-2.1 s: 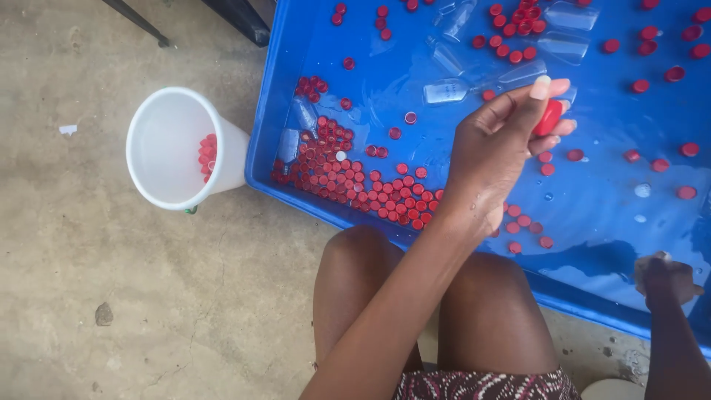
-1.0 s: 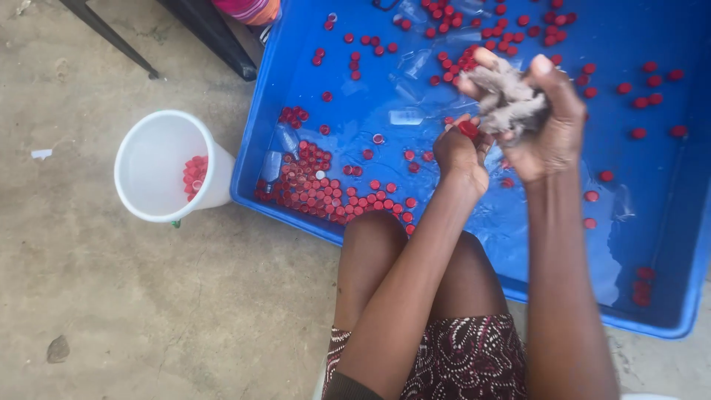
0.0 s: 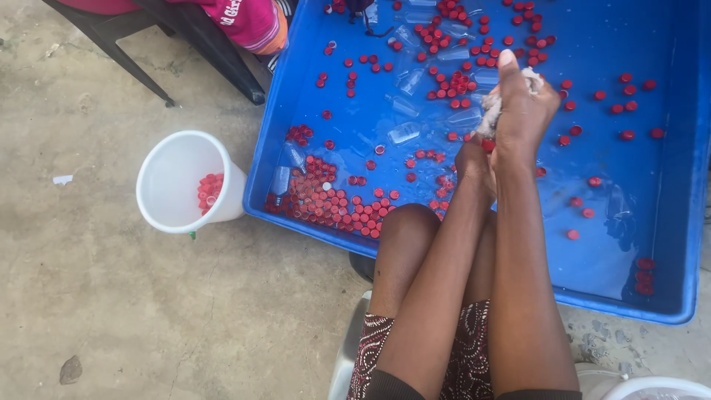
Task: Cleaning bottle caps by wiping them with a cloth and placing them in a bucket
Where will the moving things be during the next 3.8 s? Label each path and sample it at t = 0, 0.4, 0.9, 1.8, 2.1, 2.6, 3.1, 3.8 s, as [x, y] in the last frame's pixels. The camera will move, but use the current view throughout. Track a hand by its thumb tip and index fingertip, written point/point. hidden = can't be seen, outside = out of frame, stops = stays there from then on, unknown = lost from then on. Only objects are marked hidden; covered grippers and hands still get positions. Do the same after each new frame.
off-white cloth: [505, 100] [514, 102] [509, 103] [502, 98] [503, 104] [510, 119] [509, 105] [467, 120]
red bottle cap: [488, 144] hidden hidden hidden [478, 118] [483, 122] [465, 120] [439, 117]
left hand: [481, 134]/[485, 133] [486, 126]/[492, 128] [485, 131]/[491, 127] [473, 121]/[485, 119] [469, 114]/[481, 115] [464, 104]/[484, 95] [476, 111]/[491, 104] [426, 113]/[432, 94]
right hand: [506, 56]/[507, 97] [514, 70]/[522, 113] [502, 80]/[520, 95] [496, 106]/[505, 101] [499, 111]/[506, 109] [505, 103]/[506, 113] [483, 97]/[492, 107] [452, 103]/[459, 119]

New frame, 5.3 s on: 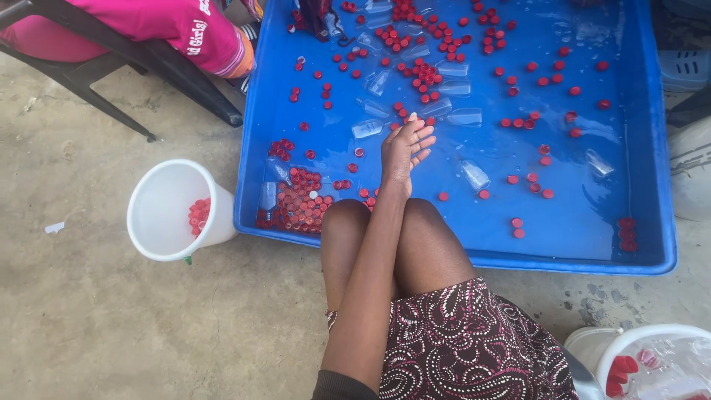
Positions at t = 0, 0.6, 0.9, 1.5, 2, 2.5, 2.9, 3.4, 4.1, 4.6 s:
off-white cloth: hidden [641, 258] [531, 254] [499, 256] [489, 244] [497, 237] [462, 192] [450, 129] [438, 70] [416, 109]
red bottle cap: [519, 233] [519, 233] [519, 233] [519, 233] [519, 233] [519, 233] [432, 107] [401, 81] [371, 119] hidden
left hand: [417, 117]/[423, 122] [415, 118]/[424, 124] [410, 120]/[419, 126] [427, 115]/[429, 123] [430, 115]/[435, 119] [438, 109]/[444, 111] [434, 114]/[437, 114] [424, 118]/[432, 121] [392, 103]/[410, 105] [394, 113]/[404, 112]

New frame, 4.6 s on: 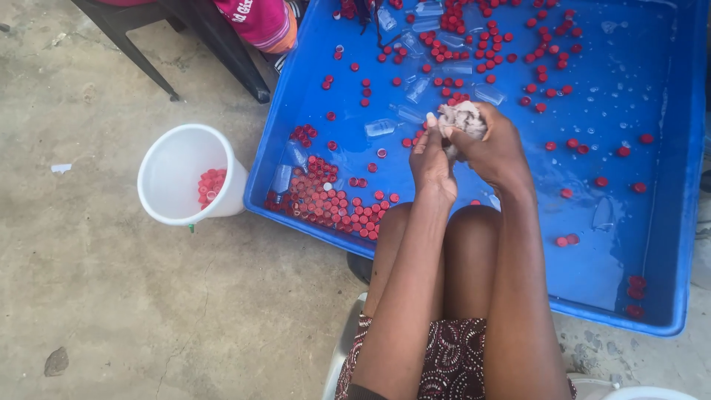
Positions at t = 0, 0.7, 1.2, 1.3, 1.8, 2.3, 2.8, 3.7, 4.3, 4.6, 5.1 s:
off-white cloth: [461, 120] [462, 125] [480, 122] [484, 122] [500, 120] [485, 117] [506, 117] [490, 98] [489, 109] [482, 110] [499, 113]
red bottle cap: hidden hidden [463, 125] [468, 124] [480, 120] [483, 118] [486, 116] [474, 89] [477, 98] [479, 102] [481, 110]
left hand: [436, 120]/[445, 121] [432, 113]/[445, 116] [452, 112]/[466, 109] [458, 110]/[472, 107] [470, 105]/[485, 100] [467, 109]/[481, 119] [474, 109]/[490, 108] [467, 86]/[477, 81] [468, 103]/[474, 121] [465, 107]/[469, 125] [479, 105]/[485, 119]
right hand: [450, 129]/[458, 113] [447, 130]/[452, 119] [463, 137]/[480, 128] [464, 138]/[481, 128] [481, 125]/[494, 115] [478, 122]/[482, 110] [492, 119]/[500, 121] [477, 97]/[484, 92] [476, 119]/[483, 101] [470, 124]/[476, 104] [487, 126]/[496, 109]

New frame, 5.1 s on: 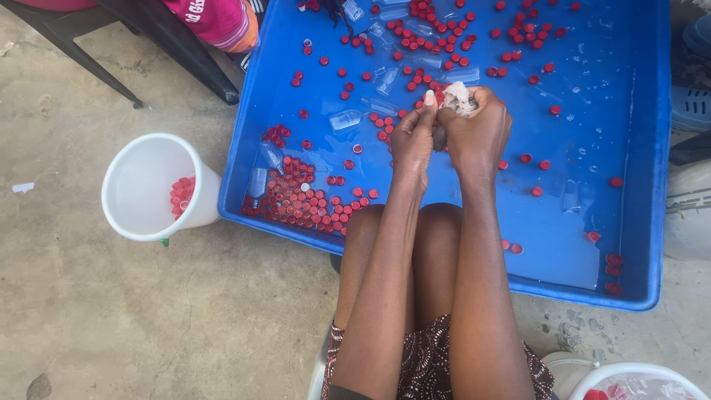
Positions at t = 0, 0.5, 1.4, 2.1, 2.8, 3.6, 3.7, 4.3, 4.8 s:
off-white cloth: [457, 101] [462, 100] [454, 101] [456, 117] [446, 114] [493, 248] [524, 248] [466, 249] [476, 126]
red bottle cap: [439, 99] [442, 99] [436, 99] [445, 93] [403, 87] [407, 118] [401, 109] [412, 111] [405, 123]
left hand: [437, 94]/[445, 108] [437, 94]/[446, 95] [432, 91]/[438, 98] [436, 89]/[440, 71] [418, 87]/[406, 70] [402, 108]/[399, 99] [407, 107]/[403, 94] [422, 106]/[421, 97] [390, 118]/[412, 112]
right hand: [446, 116]/[454, 98] [452, 112]/[460, 99] [443, 113]/[447, 92] [447, 102]/[487, 102] [437, 98]/[441, 97] [490, 240]/[492, 247] [519, 242]/[520, 251] [462, 235]/[469, 236] [467, 120]/[477, 119]

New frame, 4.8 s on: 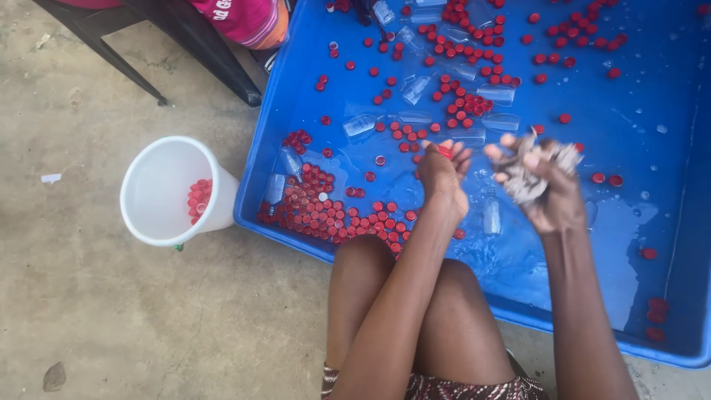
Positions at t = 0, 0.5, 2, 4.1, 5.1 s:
off-white cloth: [533, 169] [524, 97] [588, 318] hidden [539, 314]
red bottle cap: [444, 152] [489, 153] [576, 303] hidden hidden
left hand: [429, 146]/[453, 141] [482, 139]/[482, 138] [484, 145]/[481, 151] [470, 158]/[466, 158] [442, 171]/[427, 171]
right hand: [523, 161]/[535, 161] [504, 46]/[490, 92] [568, 307]/[592, 301] outside [526, 305]/[542, 289]

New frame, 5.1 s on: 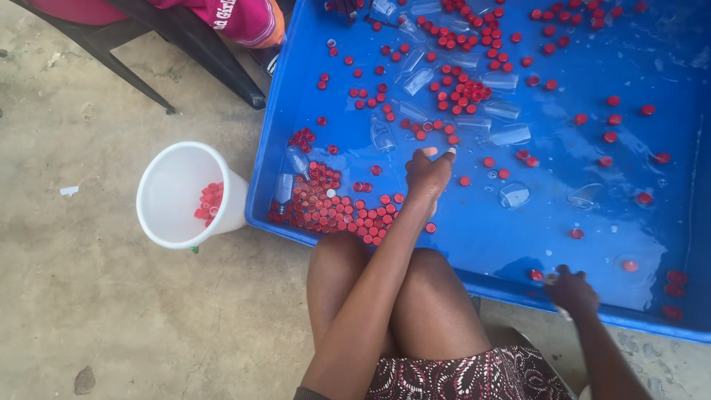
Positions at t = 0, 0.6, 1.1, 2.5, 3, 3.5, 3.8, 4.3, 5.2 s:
off-white cloth: [557, 291] [521, 273] [514, 269] [524, 271] [476, 206] [503, 112] [498, 112] [536, 96] [540, 106]
red bottle cap: [535, 274] hidden hidden hidden hidden [476, 124] [472, 124] [512, 111] hidden
left hand: [450, 149]/[435, 151] [486, 146]/[470, 148] [488, 146]/[474, 146] [501, 141]/[491, 144] [477, 139]/[474, 136] [462, 118]/[487, 120] [458, 116]/[483, 121] [531, 111]/[533, 92] [508, 107]/[522, 110]
right hand: [542, 283]/[559, 267] [516, 270]/[513, 262] [508, 265]/[522, 273] [527, 258]/[535, 266] [467, 190]/[467, 197] [489, 104]/[502, 116] [499, 97]/[504, 111] [518, 102]/[502, 101] [529, 106]/[540, 108]

